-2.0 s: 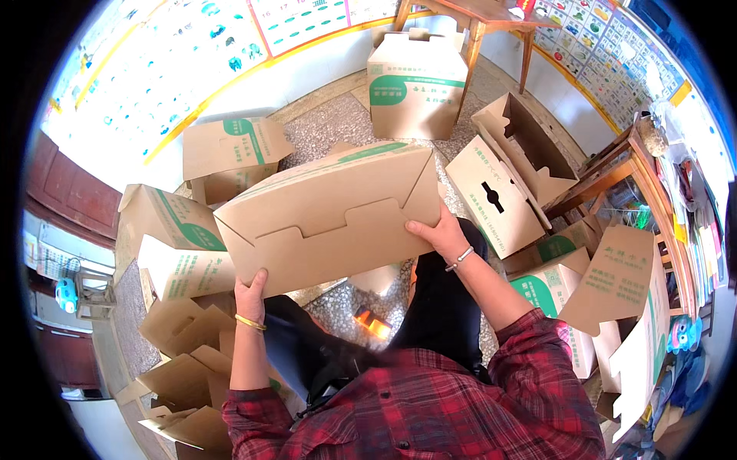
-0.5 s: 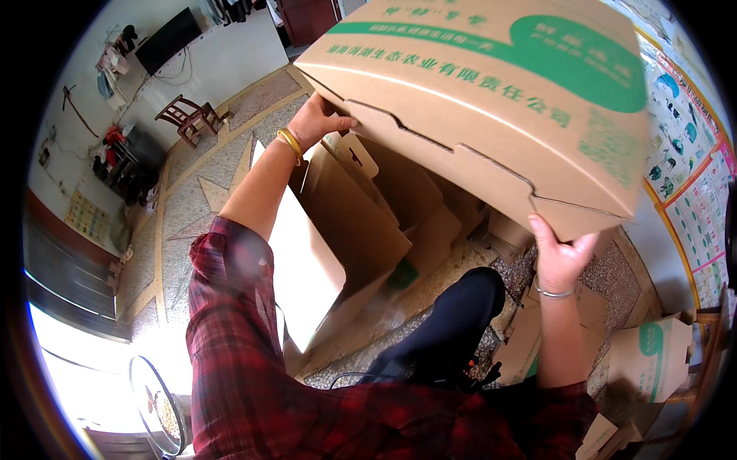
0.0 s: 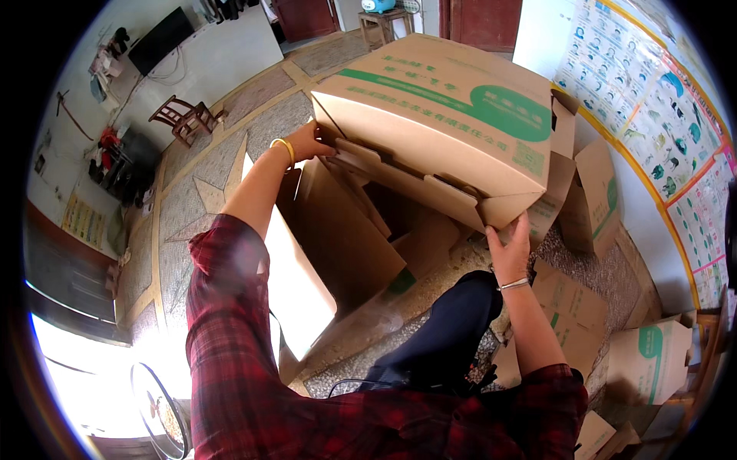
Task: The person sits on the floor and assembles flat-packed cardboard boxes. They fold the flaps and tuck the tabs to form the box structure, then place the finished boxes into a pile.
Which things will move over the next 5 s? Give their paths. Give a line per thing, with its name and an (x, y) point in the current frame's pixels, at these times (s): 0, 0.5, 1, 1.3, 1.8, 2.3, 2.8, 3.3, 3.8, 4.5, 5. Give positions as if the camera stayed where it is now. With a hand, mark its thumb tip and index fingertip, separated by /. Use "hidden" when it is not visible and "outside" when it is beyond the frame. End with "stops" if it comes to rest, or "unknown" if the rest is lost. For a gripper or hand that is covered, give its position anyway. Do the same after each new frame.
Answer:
brown cardboard box with green print: (561, 322) (561, 322) (561, 322) (561, 322) (561, 322) (552, 340) (567, 339) (599, 333) (601, 347) (587, 335) (550, 339)
left hand: (331, 154)/(326, 130) (316, 150)/(309, 107) (363, 101)/(351, 56) (561, 233)/(599, 195) (508, 299)/(519, 285) (517, 283)/(518, 285) (523, 284)/(524, 285) (527, 292)/(524, 288) (593, 297)/(594, 305) (592, 335)/(591, 333) (567, 324)/(557, 324)
right hand: (487, 229)/(517, 203) (496, 237)/(519, 211) (557, 293)/(569, 277) (591, 343)/(594, 341) (511, 369)/(506, 372) (496, 377)/(489, 379) (522, 377)/(515, 377) (606, 380)/(605, 372) (571, 431)/(576, 415) (546, 398)/(574, 381) (530, 388)/(537, 376)

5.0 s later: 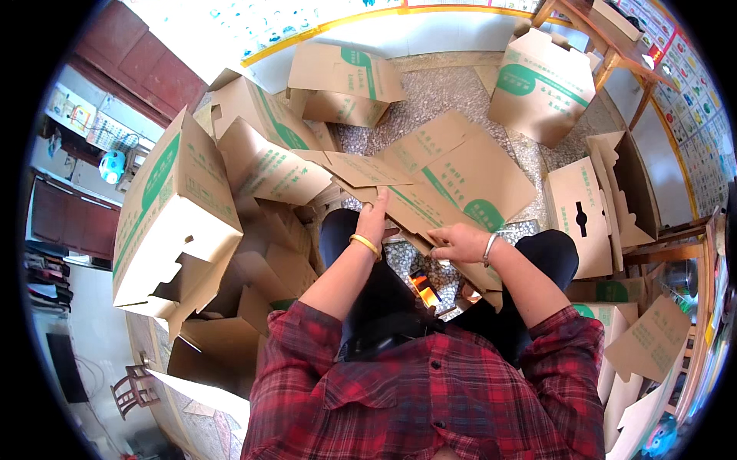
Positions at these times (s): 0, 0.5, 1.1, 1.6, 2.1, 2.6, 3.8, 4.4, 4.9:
brown cardboard box with green print: (403, 207) (419, 191) (445, 169) (432, 182) (432, 186) (431, 178) (446, 189) stops
left hand: (383, 188)/(390, 193) (386, 177)/(379, 179) (412, 200)/(414, 200) (416, 229)/(411, 225) (435, 239)/(434, 236) (352, 216)/(355, 212) (362, 188)/(360, 193) (340, 193)/(356, 191) (362, 176)/(358, 152)
right hand: (433, 256)/(433, 239) (462, 217)/(454, 211) (501, 142)/(508, 145) (472, 147)/(479, 144) (478, 147)/(473, 139) (489, 143)/(485, 134) (471, 149)/(468, 144) (475, 153)/(461, 150) (475, 162)/(460, 155)

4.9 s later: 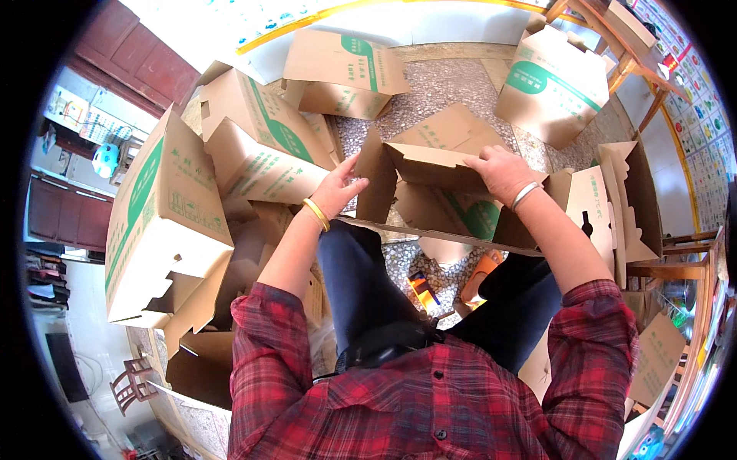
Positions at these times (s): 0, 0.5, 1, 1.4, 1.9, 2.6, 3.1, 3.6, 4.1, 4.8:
left hand: (364, 181)/(360, 154) (322, 190)/(337, 177) (366, 210)/(368, 181) (375, 204)/(373, 181) (393, 172)/(365, 169) (394, 175)/(379, 161) (385, 190)/(378, 157) (391, 208)/(380, 177) (445, 252)/(456, 207) (446, 245)/(457, 206)
right hand: (487, 172)/(470, 163) (486, 175)/(469, 164) (484, 166)/(472, 158) (481, 153)/(477, 147) (466, 174)/(468, 166) (484, 226)/(478, 190) (493, 207)/(480, 184) (490, 208)/(481, 187) (496, 195)/(487, 175) (503, 193)/(495, 174)

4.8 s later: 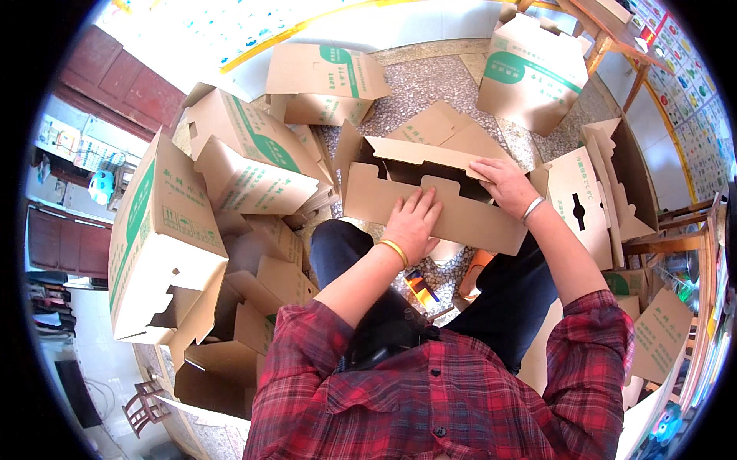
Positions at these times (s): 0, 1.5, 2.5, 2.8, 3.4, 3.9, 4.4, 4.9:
left hand: (433, 239)/(439, 200) (444, 188)/(428, 135) (456, 199)/(465, 152) (458, 186)/(464, 138) (341, 142)/(325, 116) (357, 155)/(356, 155) (346, 157)/(350, 159) (348, 174)/(352, 154)
right hand: (484, 182)/(473, 165) (518, 219)/(517, 192) (500, 225)/(497, 202) (523, 212)/(522, 194) (509, 227)/(512, 211) (518, 222)/(515, 211) (521, 225)/(515, 211) (524, 223)/(517, 211)

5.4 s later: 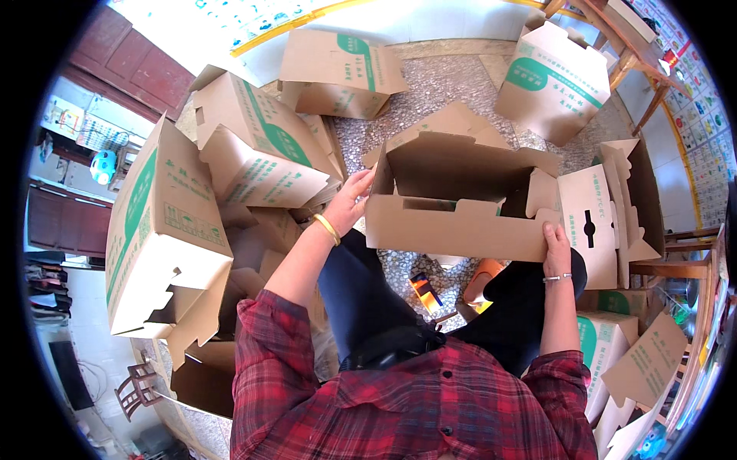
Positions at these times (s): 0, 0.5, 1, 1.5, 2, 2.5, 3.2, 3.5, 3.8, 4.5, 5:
left hand: (378, 199)/(381, 171) (370, 206)/(371, 174) (375, 205)/(374, 180) (385, 216)/(375, 176) (396, 222)/(401, 192) (399, 220)/(405, 200) (425, 242)/(414, 199) unknown
right hand: (547, 224)/(544, 216) (546, 216)/(556, 205) (487, 229)/(493, 192) (501, 239)/(501, 217) (442, 170)/(436, 150) (486, 211)/(473, 179) (471, 208)/(466, 186) (474, 201)/(467, 180) (540, 189)/(559, 172) (526, 227)/(527, 215) (521, 181)/(524, 158)

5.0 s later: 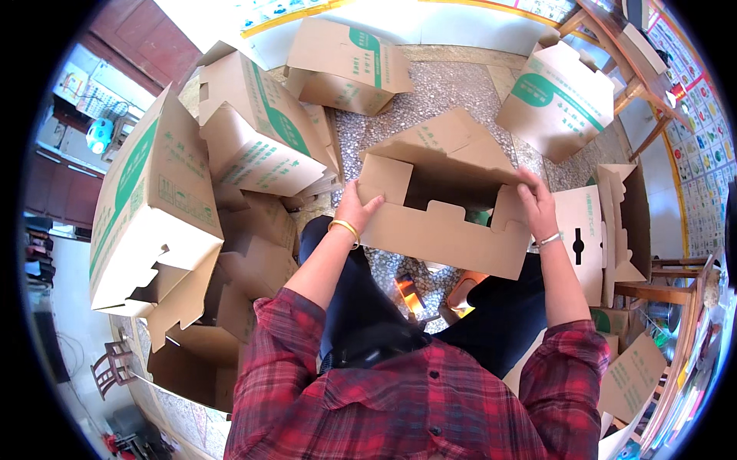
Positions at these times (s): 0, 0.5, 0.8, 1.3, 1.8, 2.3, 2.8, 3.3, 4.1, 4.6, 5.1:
brown cardboard box with green print: (446, 210) (446, 217) (441, 215) (444, 216) (442, 216) (442, 211) (438, 215) (444, 221) (445, 216) (447, 215) (509, 137)
left hand: (382, 198)/(358, 179) (377, 190)/(352, 158) (413, 233)/(405, 187) unknown
right hand: (518, 192)/(523, 169) (490, 260)/(496, 220) (485, 260)/(493, 219) (487, 213)/(495, 186) (486, 214)/(493, 185) (490, 209)/(496, 179) (486, 224)/(493, 186) (478, 227)/(488, 191) (501, 228)/(506, 220) (505, 230)/(513, 218) (583, 164)/(586, 158)

